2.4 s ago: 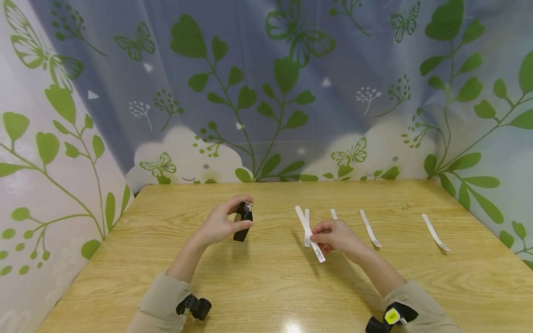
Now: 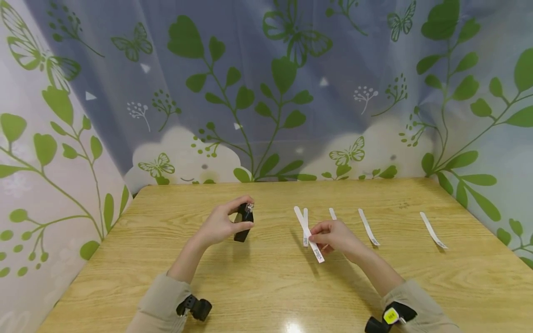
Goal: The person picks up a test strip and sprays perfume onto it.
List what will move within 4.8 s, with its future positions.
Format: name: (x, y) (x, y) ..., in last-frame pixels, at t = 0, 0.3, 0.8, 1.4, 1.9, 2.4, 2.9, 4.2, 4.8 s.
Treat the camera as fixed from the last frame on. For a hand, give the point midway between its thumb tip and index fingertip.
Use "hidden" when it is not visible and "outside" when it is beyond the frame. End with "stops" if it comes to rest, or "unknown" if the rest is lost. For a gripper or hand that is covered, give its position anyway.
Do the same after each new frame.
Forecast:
white paper test strip: (309, 234) (308, 234) (315, 232) (323, 229) (335, 223) (362, 221) (375, 220) hidden (395, 222)
right hand: (307, 235) (306, 235) (311, 232) (325, 230) (342, 228) (365, 223) (380, 223) unknown

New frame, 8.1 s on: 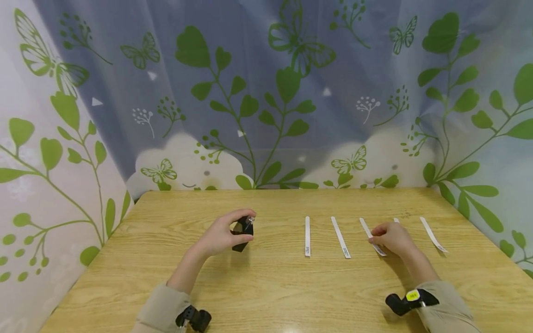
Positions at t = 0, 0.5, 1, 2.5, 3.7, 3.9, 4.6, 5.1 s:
white paper test strip: (371, 237) (365, 234) (363, 235) (351, 231) (322, 244) (321, 244) stops
right hand: (365, 234) (364, 235) (364, 235) (346, 228) (319, 242) (317, 242) stops

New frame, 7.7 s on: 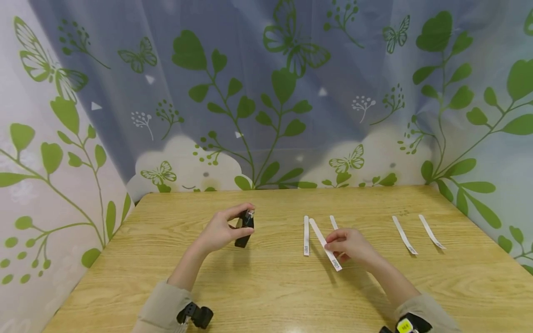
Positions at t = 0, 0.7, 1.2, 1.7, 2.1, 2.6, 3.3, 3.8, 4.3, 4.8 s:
white paper test strip: (326, 244) (341, 239) (362, 233) (376, 230) (376, 228) (376, 231) (377, 232) (380, 232) (372, 226) (372, 226)
right hand: (322, 241) (338, 237) (361, 234) (372, 231) (373, 231) (374, 234) (374, 233) (375, 231) (371, 219) (350, 218)

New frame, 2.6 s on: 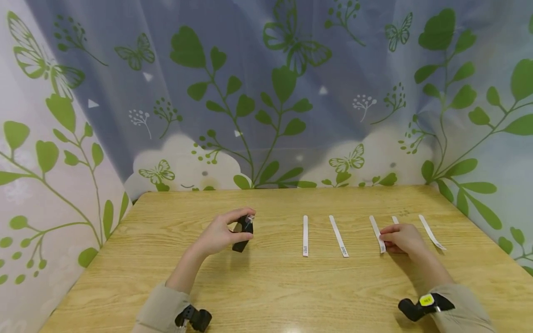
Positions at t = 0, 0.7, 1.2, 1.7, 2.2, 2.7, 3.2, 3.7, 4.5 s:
right hand: (373, 234) (373, 233) (375, 231) (371, 219) (350, 218) (339, 226) (334, 231) (336, 233) (339, 235)

